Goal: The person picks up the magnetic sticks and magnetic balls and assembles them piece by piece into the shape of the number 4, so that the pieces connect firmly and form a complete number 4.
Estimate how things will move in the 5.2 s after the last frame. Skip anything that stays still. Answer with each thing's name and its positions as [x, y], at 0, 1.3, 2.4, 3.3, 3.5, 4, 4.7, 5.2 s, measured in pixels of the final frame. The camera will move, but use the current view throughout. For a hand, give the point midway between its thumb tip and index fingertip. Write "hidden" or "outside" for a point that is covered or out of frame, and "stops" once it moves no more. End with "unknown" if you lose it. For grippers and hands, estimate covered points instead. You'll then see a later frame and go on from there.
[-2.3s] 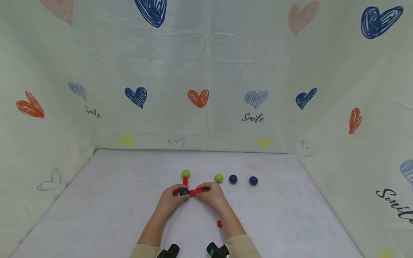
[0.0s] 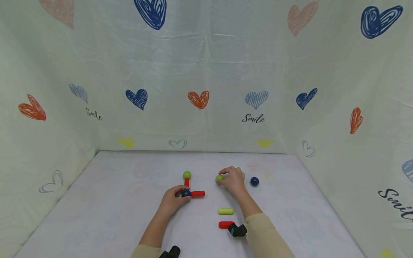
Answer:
green magnetic ball: [220, 179] [220, 179] [216, 185] [214, 191] [214, 192] [211, 194] stops
right hand: [216, 179] [215, 180] [212, 185] [209, 191] [208, 193] [207, 196] stops

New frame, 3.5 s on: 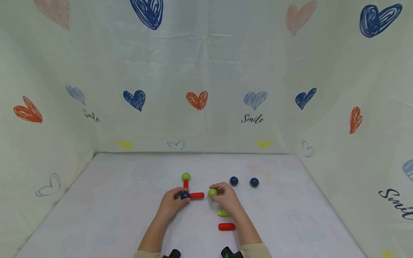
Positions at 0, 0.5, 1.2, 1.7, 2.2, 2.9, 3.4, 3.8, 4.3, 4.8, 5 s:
right hand: [208, 194] [206, 197] [205, 199] [205, 199] [205, 198] [214, 197] [223, 193] [225, 198] [219, 210] [219, 216] [219, 216]

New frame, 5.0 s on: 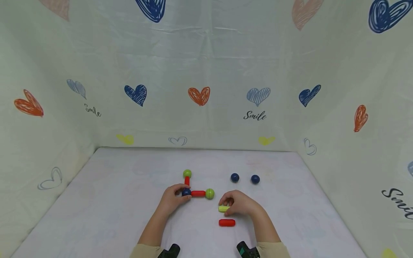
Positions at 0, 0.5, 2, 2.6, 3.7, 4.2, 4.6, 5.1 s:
yellow-green magnetic stick: [225, 209] [224, 208] [218, 186] [216, 180] [211, 181] stops
right hand: [220, 213] [220, 213] [214, 185] [212, 178] [207, 181] [206, 182] [212, 179] [220, 175]

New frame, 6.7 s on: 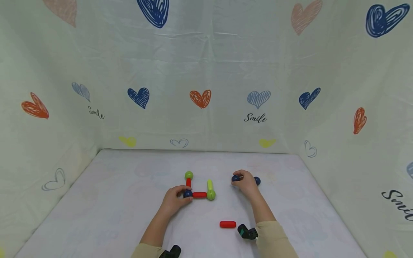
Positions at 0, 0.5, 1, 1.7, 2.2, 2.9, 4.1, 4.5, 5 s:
dark blue magnetic ball: [236, 178] [235, 178] [231, 179] [223, 176] [220, 175] [216, 175] [213, 174] stops
left hand: [190, 196] [190, 196] [189, 191] [201, 192] [206, 197] stops
right hand: [232, 181] [231, 181] [226, 181] [218, 178] [215, 176] [212, 176] [212, 174] stops

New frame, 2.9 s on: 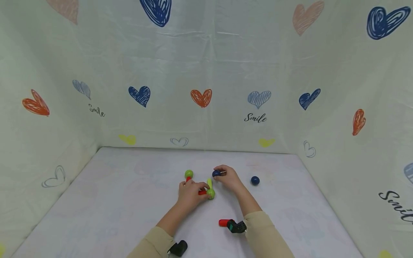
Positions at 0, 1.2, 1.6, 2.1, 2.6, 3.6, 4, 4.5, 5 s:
left hand: [208, 196] [208, 198] [209, 198] [208, 197] [207, 194] [192, 188] [187, 188] [187, 192] [188, 192]
right hand: [212, 175] [211, 173] [210, 173] [209, 173] [208, 172] [216, 174] [219, 180] [219, 194] [219, 211]

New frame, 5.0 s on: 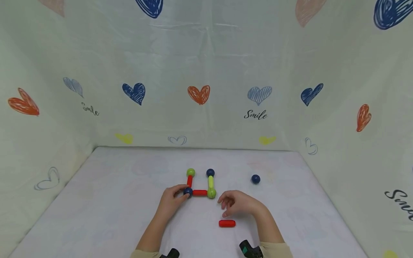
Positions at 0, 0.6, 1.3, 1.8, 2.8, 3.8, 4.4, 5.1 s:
red magnetic stick: [227, 224] [227, 224] [226, 221] [223, 215] [215, 209] [215, 204] stops
right hand: [218, 212] [219, 220] [219, 222] [216, 216] [209, 209] [212, 202] stops

